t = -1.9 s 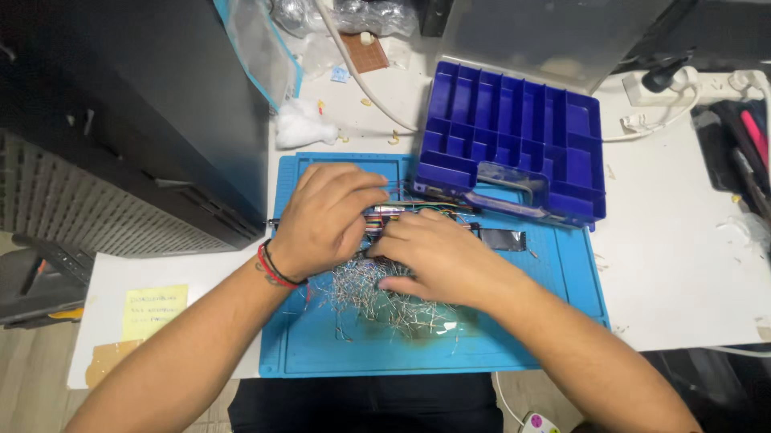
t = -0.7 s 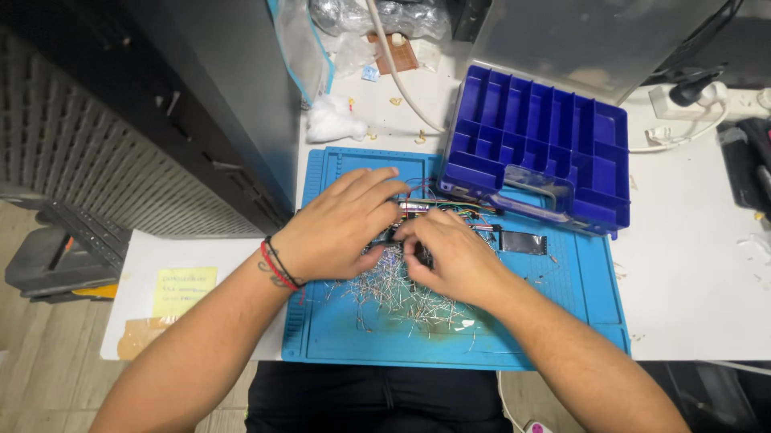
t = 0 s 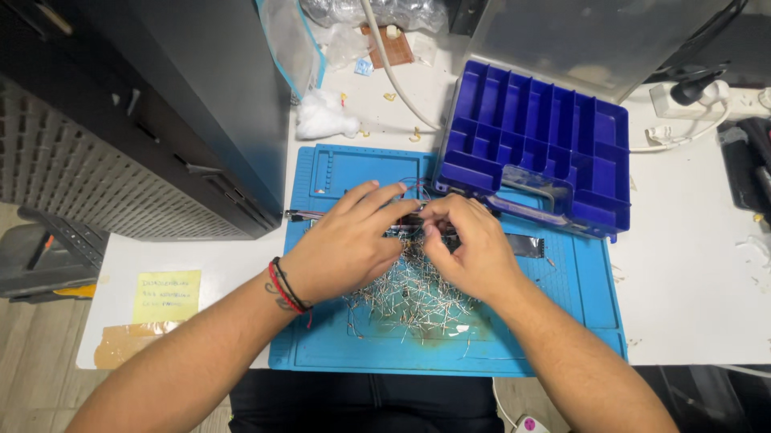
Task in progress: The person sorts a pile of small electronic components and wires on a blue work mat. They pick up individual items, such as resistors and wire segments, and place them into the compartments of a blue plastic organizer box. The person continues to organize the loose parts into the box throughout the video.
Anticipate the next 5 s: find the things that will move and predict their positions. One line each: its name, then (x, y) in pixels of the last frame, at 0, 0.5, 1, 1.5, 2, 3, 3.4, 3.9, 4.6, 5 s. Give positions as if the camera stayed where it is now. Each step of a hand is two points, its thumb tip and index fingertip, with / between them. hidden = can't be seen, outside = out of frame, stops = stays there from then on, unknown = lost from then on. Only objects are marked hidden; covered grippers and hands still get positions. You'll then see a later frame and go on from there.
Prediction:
small resistor: hidden hidden (414, 229) (421, 232) (423, 232) (423, 240) (421, 242) (423, 236) (421, 229) (588, 120)
left hand: (398, 255)/(393, 247) (398, 254)/(392, 245) (405, 231)/(406, 229) (414, 236)/(419, 227) (416, 238)/(421, 233) (416, 241)/(419, 242) (414, 241)/(420, 240) (411, 237)/(425, 236) (404, 221)/(410, 220) (409, 229)/(413, 230)
right hand: (429, 225)/(423, 219) (430, 222)/(421, 218) (419, 232)/(418, 227) (421, 233)/(425, 233) (426, 233)/(426, 230) (422, 238)/(424, 236) (423, 236)/(425, 235) (425, 232)/(426, 230) (433, 221)/(436, 215) (583, 136)/(591, 136)

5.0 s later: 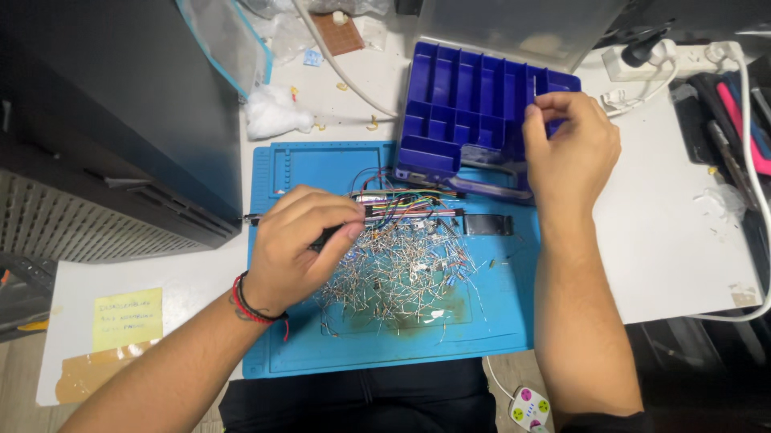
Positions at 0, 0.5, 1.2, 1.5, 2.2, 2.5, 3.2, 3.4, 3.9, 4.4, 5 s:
bunch of multicolored jumper wires: (385, 204) (385, 204) (403, 205) (397, 210) (399, 217) (390, 216) (368, 217) stops
left hand: (360, 221)/(365, 222) (367, 227)/(368, 222) (397, 195)/(392, 166) (381, 214)/(387, 211) (389, 229)/(395, 218) (379, 217)/(381, 213) (364, 203)/(374, 187) (355, 197)/(365, 181) (370, 259)/(343, 248) (362, 422)/(339, 339) (387, 402)/(351, 326)
right hand: (532, 109)/(539, 107) (457, 162)/(471, 122) (456, 185)/(469, 138) (461, 179)/(466, 147) (459, 162)/(457, 153) (469, 164)/(472, 119) (419, 293)/(424, 272) (378, 353)/(385, 300) (408, 375)/(445, 307) (424, 390)/(434, 342) (407, 402)/(417, 339)

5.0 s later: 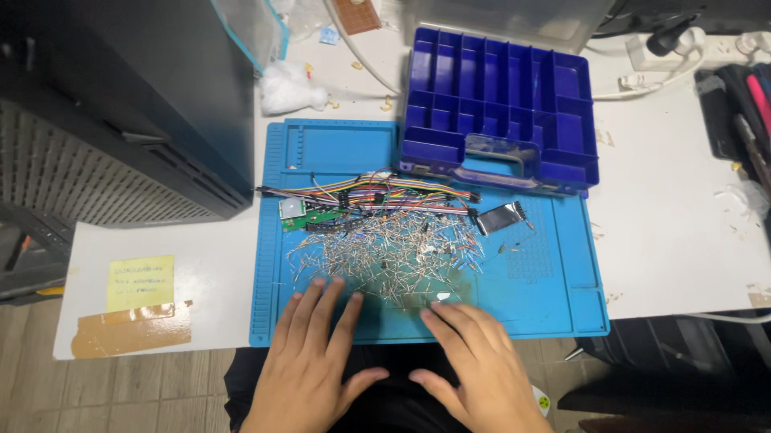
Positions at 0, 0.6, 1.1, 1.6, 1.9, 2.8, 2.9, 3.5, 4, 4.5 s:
small black component: hidden hidden hidden hidden (399, 250) (463, 264) (458, 269) (465, 266) (560, 126) hidden
left hand: (390, 374)/(359, 297) (389, 354)/(360, 287) (382, 307)/(365, 257) (363, 261)/(370, 253) (371, 245)/(364, 265) (386, 241)/(381, 237) (407, 255)/(400, 254) (434, 290)/(427, 267) (342, 260)/(333, 248) (350, 263)/(342, 252)
right hand: (411, 376)/(424, 315) (392, 336)/(397, 286) (394, 272)/(395, 252) (382, 266)/(386, 256) (406, 260)/(402, 249) (472, 272)/(468, 267) (465, 273)/(469, 278) (472, 274)/(473, 272) (568, 133)/(568, 128) (476, 226)/(479, 222)

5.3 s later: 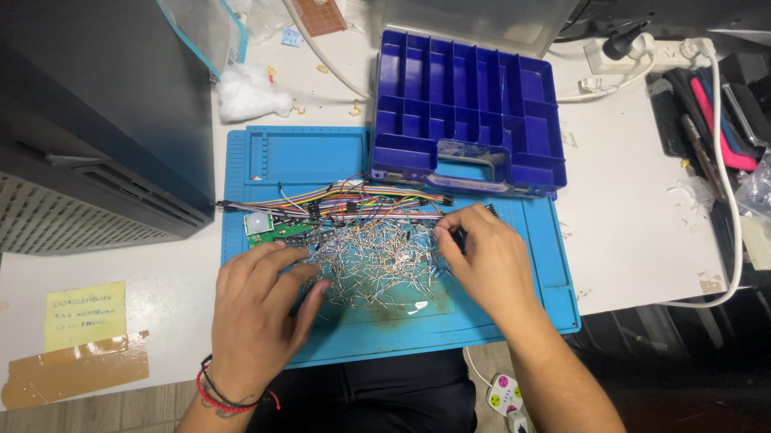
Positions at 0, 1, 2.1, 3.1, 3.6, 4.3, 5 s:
small dark component with leads: (435, 226) (400, 207) hidden hidden hidden hidden hidden
black component tape strip: (299, 239) hidden hidden hidden (298, 235) (287, 215) (324, 281)
left hand: (325, 284)/(314, 273) (393, 224)/(395, 198) (363, 200)/(365, 183) (320, 176)/(303, 175) (274, 244)/(269, 230) (303, 217)/(292, 216) (329, 186)/(332, 184)
right hand: (442, 232)/(442, 234) (405, 211)/(404, 200) (547, 133)/(548, 96) (347, 263)/(359, 251) (359, 241)/(367, 243) (532, 192)/(510, 187) (431, 186)/(425, 181)

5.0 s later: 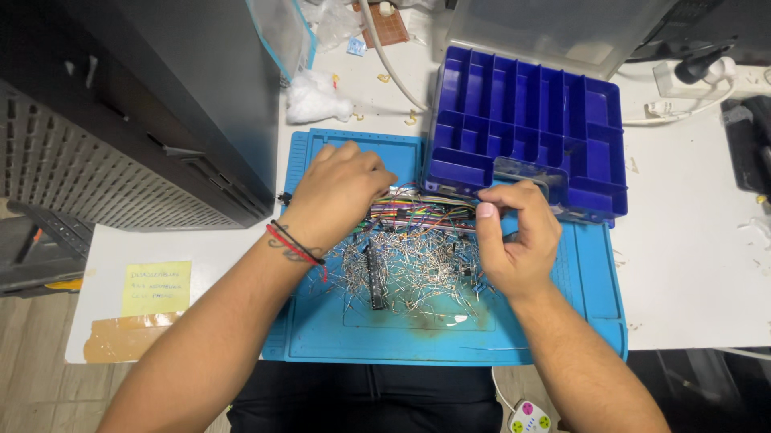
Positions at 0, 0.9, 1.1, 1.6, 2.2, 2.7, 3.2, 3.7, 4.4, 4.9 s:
bunch of multicolored jumper wires: (392, 210) (396, 217) (401, 218) (408, 218) (405, 218) (394, 212) stops
small silver battery with wires: (399, 192) (405, 199) (406, 200) (408, 200) (406, 197) (416, 202) (430, 208) (440, 207) (467, 161) (452, 169)
left hand: (382, 192)/(384, 191) (386, 200)/(383, 198) (389, 202)/(376, 202) (398, 204)/(389, 198) (394, 190)/(388, 197) (373, 164)/(381, 151) (428, 204)/(436, 192) (443, 215)/(444, 189) (410, 187)/(414, 164) (391, 172)/(394, 159)
right hand: (487, 201)/(481, 197) (492, 198)/(484, 195) (493, 198)/(483, 197) (473, 199)/(464, 196) (474, 198)/(465, 195) (466, 200)/(462, 192) (443, 212)/(451, 187) (453, 209)/(453, 203) (475, 163)/(490, 154) (472, 170)/(466, 160)

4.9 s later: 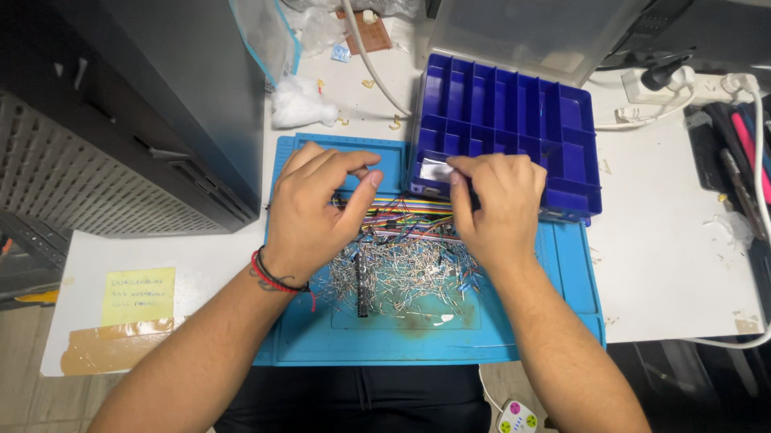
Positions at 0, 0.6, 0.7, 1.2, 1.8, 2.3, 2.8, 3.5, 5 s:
black component tape strip: (364, 284) (361, 282) (362, 282) (365, 293) (370, 293) (440, 171) (466, 182) (438, 176) (421, 180)
left hand: (378, 174)/(381, 161) (341, 270)/(358, 262) (341, 274)/(357, 260) (353, 274)/(360, 264) (381, 211)/(356, 215) (377, 192)/(364, 184) (380, 196)/(366, 190) (386, 201)/(374, 193) (348, 173)/(355, 153)
right hand: (455, 172)/(450, 162) (433, 199)/(440, 181) (434, 204)/(438, 193) (389, 297)/(392, 269) (367, 314)/(386, 303) (462, 182)/(466, 184) (506, 195)/(504, 190) (457, 176)/(447, 171) (356, 271)/(361, 243)

